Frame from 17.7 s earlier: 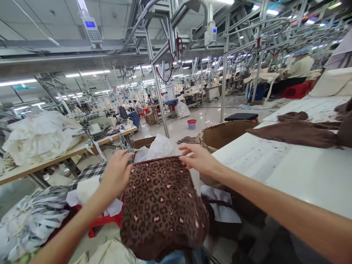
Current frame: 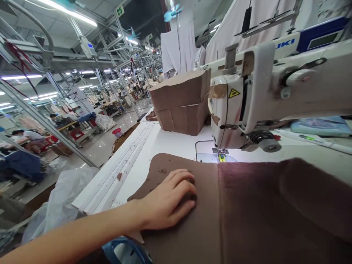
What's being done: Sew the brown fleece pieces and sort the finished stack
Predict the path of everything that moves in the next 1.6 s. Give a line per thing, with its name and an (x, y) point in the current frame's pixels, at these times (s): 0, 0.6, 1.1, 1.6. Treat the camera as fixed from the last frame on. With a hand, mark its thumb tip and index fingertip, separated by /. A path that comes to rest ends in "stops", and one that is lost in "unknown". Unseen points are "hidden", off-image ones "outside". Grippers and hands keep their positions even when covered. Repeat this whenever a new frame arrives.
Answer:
brown fleece piece with leopard-print panel: (225, 209) (225, 205) (223, 201) (225, 193)
left hand: (193, 206)/(195, 200) (224, 163)/(217, 170) (213, 178)/(219, 177) (219, 185)/(225, 179)

